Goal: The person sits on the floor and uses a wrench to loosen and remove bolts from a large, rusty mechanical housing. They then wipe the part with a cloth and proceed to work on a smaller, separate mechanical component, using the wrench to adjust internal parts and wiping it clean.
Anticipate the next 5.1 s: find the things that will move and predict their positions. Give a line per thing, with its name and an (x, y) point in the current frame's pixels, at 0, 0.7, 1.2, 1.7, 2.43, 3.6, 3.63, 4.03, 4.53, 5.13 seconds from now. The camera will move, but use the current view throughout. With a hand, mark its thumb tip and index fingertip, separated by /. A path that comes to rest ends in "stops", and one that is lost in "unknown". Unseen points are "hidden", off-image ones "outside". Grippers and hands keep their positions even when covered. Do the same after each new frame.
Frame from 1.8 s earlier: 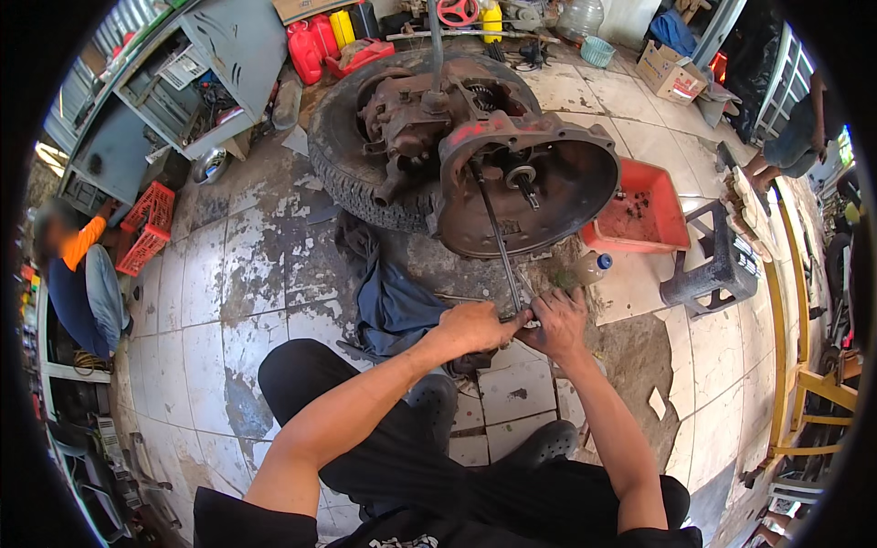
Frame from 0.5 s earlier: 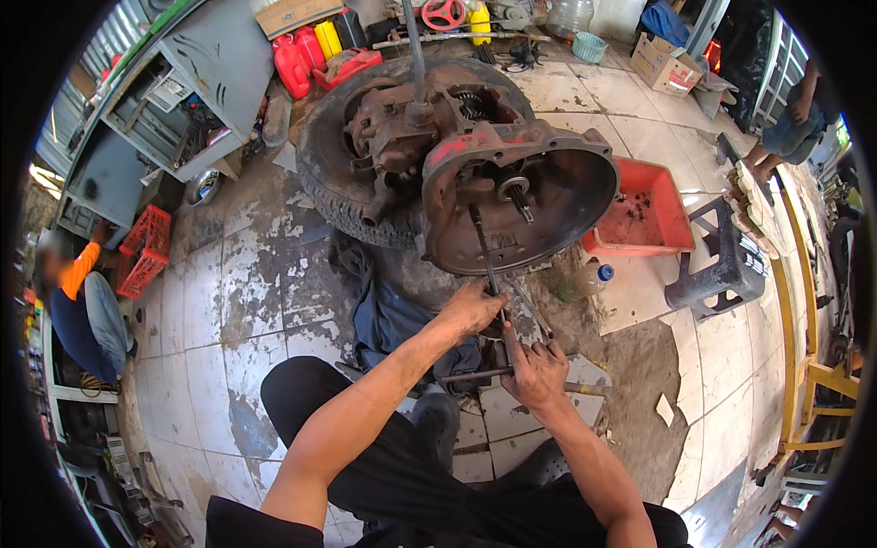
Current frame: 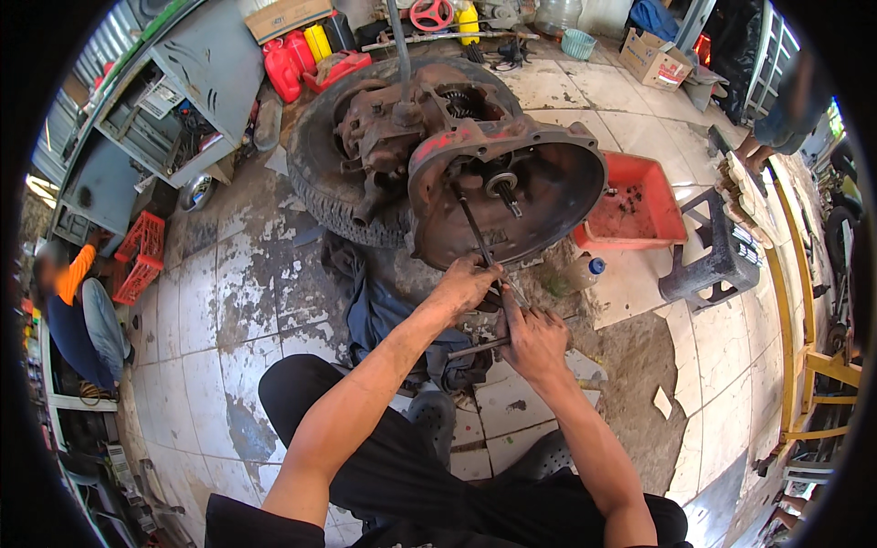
T-handle socket wrench: (491, 267) (486, 259) (488, 252) (480, 256) (483, 252) (479, 255) (483, 254) (479, 253) (606, 311) (696, 292)
left hand: (503, 266)/(493, 275) (502, 262)/(493, 268) (494, 261)/(496, 270) (494, 358)/(494, 303) (486, 297)/(500, 331) (484, 322)/(491, 328) (486, 316)/(492, 327) (510, 309)/(505, 340) (607, 288)/(582, 277) (609, 189)/(668, 230)
right hand: (509, 334)/(510, 283) (505, 324)/(503, 282) (503, 299)/(509, 278) (480, 318)/(501, 279) (491, 333)/(504, 320) (494, 330)/(500, 327) (495, 328)/(502, 315) (496, 336)/(499, 300) (644, 312)/(637, 298) (744, 273)/(740, 285)

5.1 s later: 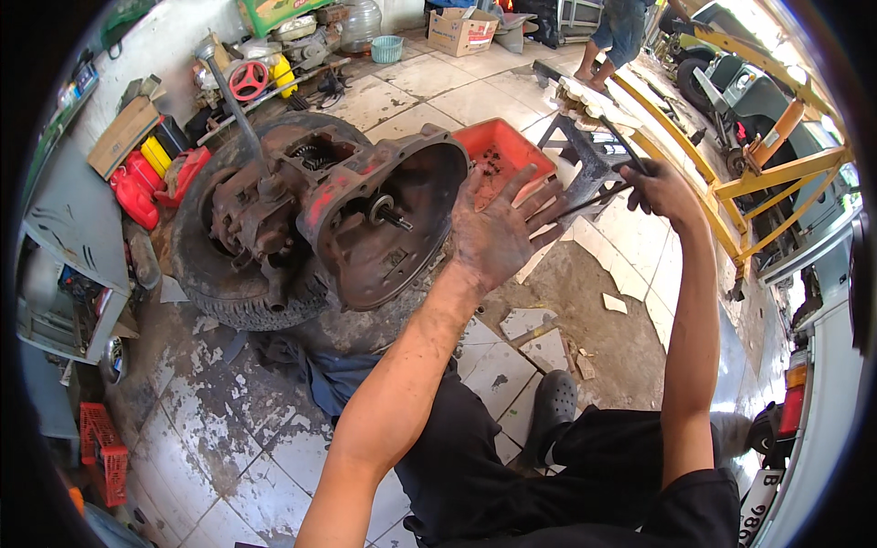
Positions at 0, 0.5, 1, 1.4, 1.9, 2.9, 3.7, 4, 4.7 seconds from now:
T-handle socket wrench: (586, 204) (524, 152) (503, 181) (473, 191) (484, 198) stops
dark blue cloth: (336, 377) (336, 377) (336, 377) (336, 377) (336, 377) (396, 389) (370, 382) stops
left hand: (478, 167)/(540, 172) (510, 289)/(481, 279) (452, 272)/(427, 268) (412, 282)/(382, 281) (341, 332)/(324, 350) (265, 366)/(306, 323) (284, 366)/(299, 340) (288, 361)/(302, 336) (241, 392)/(261, 327)
right hand: (619, 168)/(621, 178) (534, 142)/(535, 140) (507, 185)/(504, 180) (481, 207)/(484, 201) (459, 210)/(461, 212) (424, 365)/(424, 350) (357, 377)/(347, 363) (350, 358)/(345, 347) (350, 360)/(332, 347)

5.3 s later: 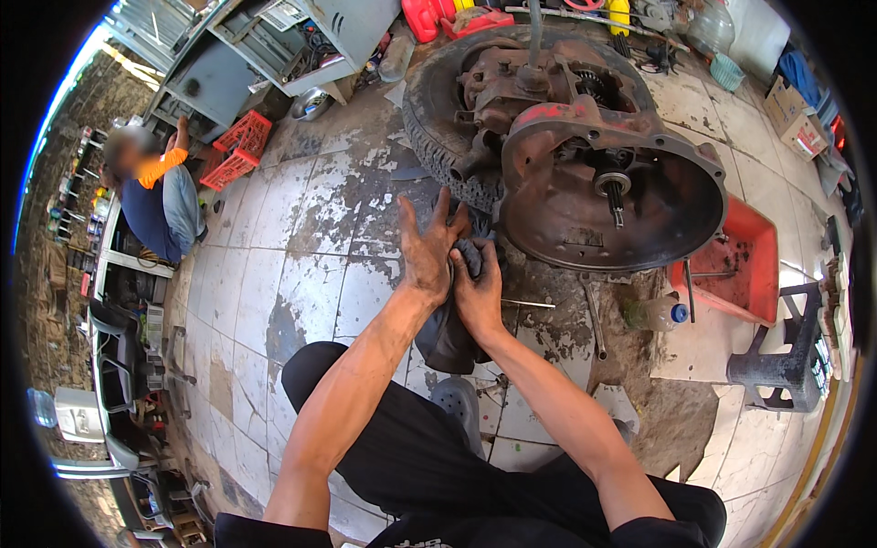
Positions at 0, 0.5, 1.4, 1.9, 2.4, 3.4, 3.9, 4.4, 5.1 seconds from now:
dark blue cloth: (452, 308) (468, 293) (465, 294) (497, 319) (500, 319) (500, 319) (506, 318) (492, 290) (512, 297)
left hand: (391, 201)/(448, 197) (350, 186)/(430, 166) (365, 192)/(437, 183) (449, 220)/(495, 240) (421, 198)/(505, 205) (429, 219)/(470, 234) (434, 222)/(484, 235) (422, 227)/(454, 234) (421, 230)/(492, 253)
right hand: (452, 252)/(464, 244) (474, 232)/(476, 225) (457, 249)/(460, 240) (501, 275)/(513, 267) (540, 253)/(543, 256) (533, 284)/(545, 290) (521, 294)/(531, 299) (460, 326)/(460, 336) (559, 261)/(523, 255)

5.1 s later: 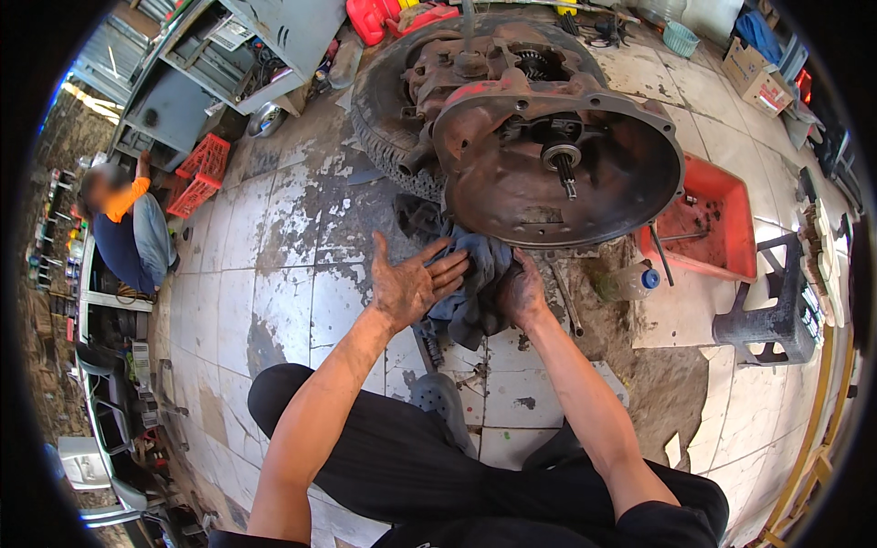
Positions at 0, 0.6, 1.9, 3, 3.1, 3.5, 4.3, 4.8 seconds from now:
dark blue cloth: (473, 285) (462, 284) (482, 311) (483, 307) (468, 300) (441, 315) (445, 308) (435, 308)
plastic bottle with blue cap: (625, 282) (625, 282) (625, 282) (625, 282) (625, 282) (625, 282) (637, 292) (625, 395)
thin metal rod tool: (513, 288) (513, 288) (513, 288) (513, 288) (513, 288) (513, 288) (542, 331) (458, 328)
left hand: (372, 230)/(449, 243) (405, 236)/(444, 256) (573, 259)/(533, 254) (533, 329)/(516, 325) (522, 349)/(506, 343) (441, 358)/(434, 347) (530, 354)/(524, 352) (448, 340)/(432, 342)
right hand: (517, 243)/(482, 242) (467, 277)/(472, 272) (534, 285)/(539, 300) (562, 318)/(567, 325) (578, 337)/(583, 339) (563, 329)/(575, 311) (624, 297)/(644, 286) (615, 405)/(630, 380)

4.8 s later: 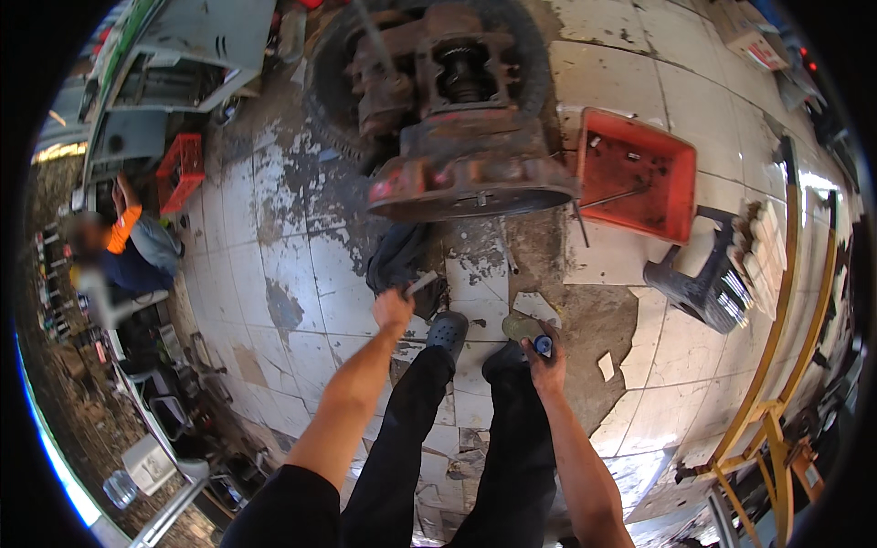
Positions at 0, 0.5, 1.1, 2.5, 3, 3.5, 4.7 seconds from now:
dark blue cloth: (401, 267) (408, 264) (658, 478) hidden hidden outside (634, 30)
plastic bottle with blue cap: (530, 336) (491, 320) (710, 425) hidden hidden hidden (606, 5)
thin metal rod tool: (417, 286) (404, 289) hidden hidden hidden hidden outside
left hand: (414, 288)/(403, 290) (428, 297)/(424, 311) (610, 459)/(618, 471) unknown
right hand: (523, 341)/(539, 322) (492, 324)/(510, 307) (688, 438)/(718, 394) unknown

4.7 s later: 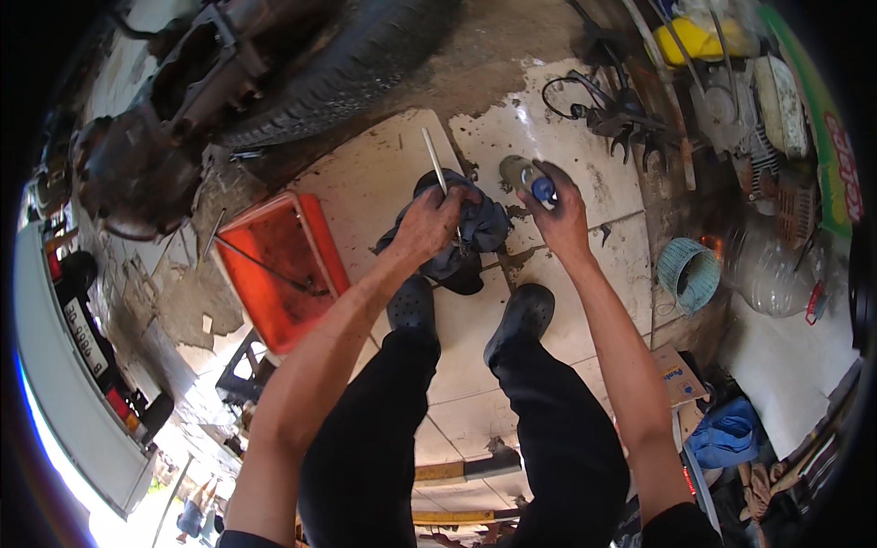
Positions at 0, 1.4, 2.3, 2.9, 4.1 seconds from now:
dark blue cloth: (455, 233) (476, 241) stops
thin metal rod tool: (436, 164) hidden (624, 43) outside (439, 180)
gearbox cover with shift lever: (623, 116) (620, 119) (609, 95) (507, 57) (421, 196)
left hand: (460, 199)/(470, 197) (506, 243)/(497, 216) (426, 146)/(413, 133) (419, 30)/(487, 33) (386, 188)/(392, 178)
right hand: (522, 192)/(541, 163) (634, 128)/(641, 112) (624, 60)/(637, 48) outside (446, 195)/(460, 185)

